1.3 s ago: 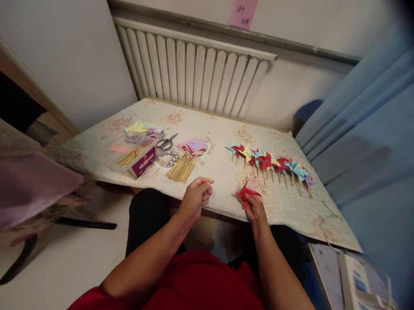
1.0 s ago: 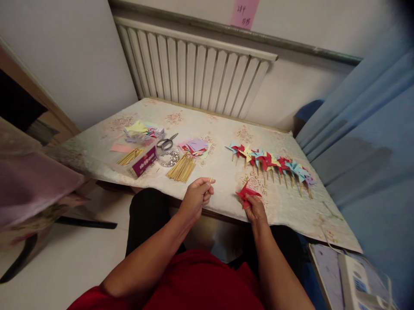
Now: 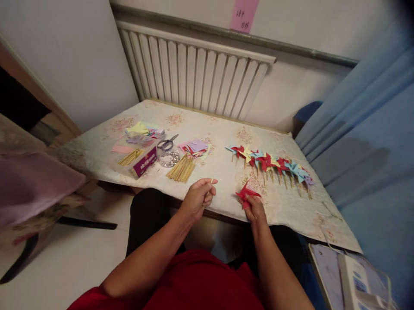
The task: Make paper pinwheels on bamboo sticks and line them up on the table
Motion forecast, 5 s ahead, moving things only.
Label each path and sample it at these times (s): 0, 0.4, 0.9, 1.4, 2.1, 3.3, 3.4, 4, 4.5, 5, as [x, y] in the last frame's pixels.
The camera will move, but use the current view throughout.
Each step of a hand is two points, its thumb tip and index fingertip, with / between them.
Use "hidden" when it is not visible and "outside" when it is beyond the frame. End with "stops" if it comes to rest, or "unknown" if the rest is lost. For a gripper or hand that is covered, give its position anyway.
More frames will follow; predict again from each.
red paper pinwheel head: [245, 194] [245, 194] [245, 194] [245, 193] [245, 193] [245, 194] [245, 194] [230, 198] [220, 201] [217, 200]
thin bamboo stick: [208, 193] [207, 193] [207, 193] [207, 194] [207, 196] [207, 199] [208, 199] [211, 201] [211, 206] [209, 212]
left hand: [215, 185]/[216, 182] [214, 183]/[215, 183] [213, 184]/[214, 183] [214, 186]/[216, 182] [215, 185]/[218, 183] [215, 183]/[219, 184] [216, 184]/[221, 185] [220, 188]/[216, 190] [222, 196]/[216, 195] [220, 195]/[216, 194]
right hand: [245, 195]/[247, 194] [245, 195]/[248, 195] [245, 195]/[248, 195] [245, 195]/[247, 194] [245, 195]/[247, 194] [245, 195]/[248, 195] [245, 195]/[248, 195] [233, 196]/[235, 194] [227, 196]/[225, 200] [224, 197]/[222, 199]

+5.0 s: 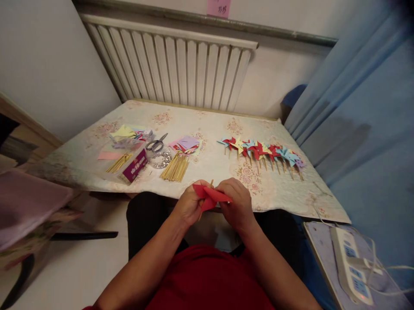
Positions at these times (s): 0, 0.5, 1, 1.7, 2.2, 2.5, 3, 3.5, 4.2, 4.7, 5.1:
red paper pinwheel head: [210, 195] [211, 196] [211, 196] [212, 196] [212, 195] [212, 195] [211, 196] [210, 195] [215, 189] [220, 187] [216, 182]
left hand: [212, 190]/[208, 190] [213, 193]/[209, 191] [213, 197]/[208, 193] [214, 193]/[208, 190] [211, 197]/[208, 191] [212, 198]/[209, 191] [213, 196]/[209, 193] [213, 193]/[211, 194] [216, 193]/[215, 194] [215, 208]/[212, 210] [212, 204]/[210, 207]
right hand: [216, 192]/[214, 194] [218, 192]/[215, 194] [217, 192]/[215, 193] [215, 193]/[214, 194] [217, 192]/[214, 193] [216, 192]/[214, 193] [217, 192]/[215, 196] [215, 193]/[217, 191] [219, 188]/[219, 183] [223, 187]/[225, 187] [226, 184]/[224, 183]

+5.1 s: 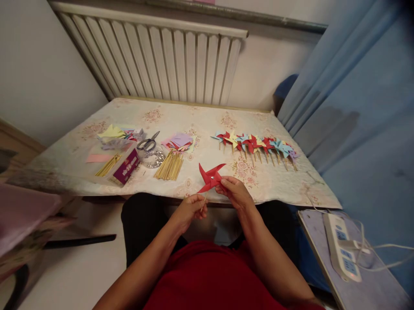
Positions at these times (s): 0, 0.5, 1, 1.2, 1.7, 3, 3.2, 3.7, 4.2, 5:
red paper pinwheel head: [211, 178] [205, 173] [200, 154] [204, 150] stops
thin bamboo stick: [205, 201] [202, 194] [198, 170] [202, 164] stops
left hand: [207, 201]/[206, 204] [204, 195]/[203, 198] [201, 174]/[200, 175] [204, 169]/[203, 168] [204, 166]/[203, 167] [203, 168]/[202, 168] stops

